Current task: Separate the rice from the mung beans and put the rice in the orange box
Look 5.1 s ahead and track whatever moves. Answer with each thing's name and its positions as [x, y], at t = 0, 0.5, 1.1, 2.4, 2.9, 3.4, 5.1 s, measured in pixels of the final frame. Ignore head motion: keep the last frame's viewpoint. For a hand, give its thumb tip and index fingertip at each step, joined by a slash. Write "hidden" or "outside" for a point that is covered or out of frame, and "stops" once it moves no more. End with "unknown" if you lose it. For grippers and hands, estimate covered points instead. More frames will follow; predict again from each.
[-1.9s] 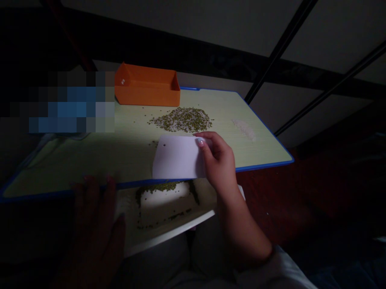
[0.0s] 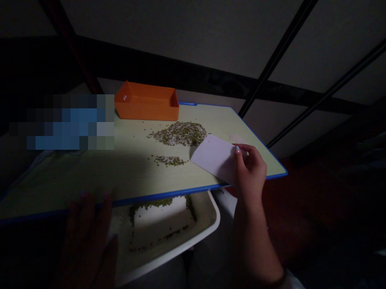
white plastic scraper: [217, 158] [215, 158] [212, 155] [210, 157] stops
right hand: [237, 149]/[233, 149] [234, 150]/[231, 149] [231, 147]/[228, 145] [229, 148]/[226, 146] stops

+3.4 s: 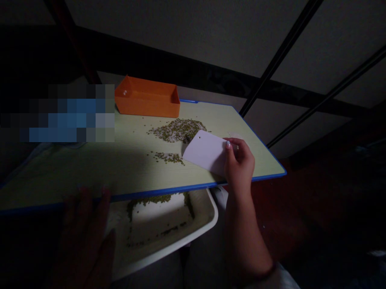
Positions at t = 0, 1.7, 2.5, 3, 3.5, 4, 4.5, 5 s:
white plastic scraper: [209, 153] [208, 154] [205, 156] [195, 161] [198, 161] [205, 157] [202, 158] [228, 153]
right hand: [228, 145]/[225, 143] [227, 146]/[224, 144] [224, 146]/[220, 145] [214, 149]/[210, 147] [219, 150]/[215, 147] [229, 151]/[225, 146] [224, 155]/[219, 148] [252, 147]/[249, 145]

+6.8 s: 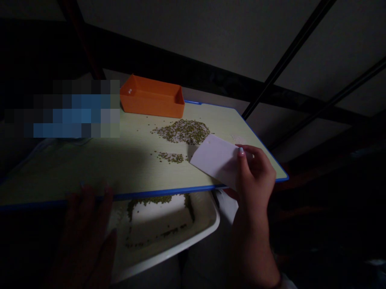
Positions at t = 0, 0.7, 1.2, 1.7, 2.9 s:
right hand: [241, 151]/[236, 150] [236, 151]/[232, 149] [238, 150]/[234, 148] [237, 149]/[233, 148] [229, 151]/[228, 149]

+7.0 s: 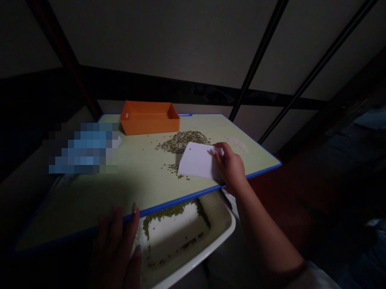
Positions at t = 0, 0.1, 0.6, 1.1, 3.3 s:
white plastic scraper: [201, 161] [201, 161] [200, 161] [201, 160] [195, 166]

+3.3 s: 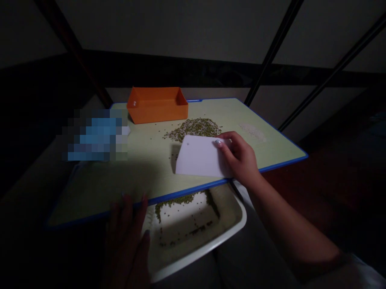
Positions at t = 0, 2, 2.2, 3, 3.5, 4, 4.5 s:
white plastic scraper: [203, 157] [210, 146] [211, 145] [231, 156] [229, 162] [224, 167] [227, 154]
right hand: [218, 144]/[216, 141] [226, 138]/[224, 135] [228, 137]/[225, 134] [248, 149]/[243, 145] [244, 152]/[238, 148] [242, 153]/[235, 149] [245, 142]/[239, 139]

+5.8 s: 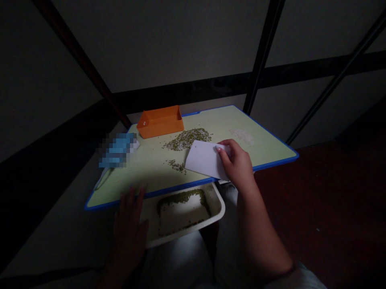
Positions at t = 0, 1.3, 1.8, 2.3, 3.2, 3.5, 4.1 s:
white plastic scraper: [207, 160] [203, 162] [203, 161] [204, 159] [200, 160] [201, 161] [197, 162]
right hand: [219, 149]/[218, 147] [214, 152]/[212, 150] [216, 151]/[214, 149] [216, 150]/[215, 149] [213, 151]/[211, 149] [213, 151]/[211, 149] [209, 152]/[207, 149]

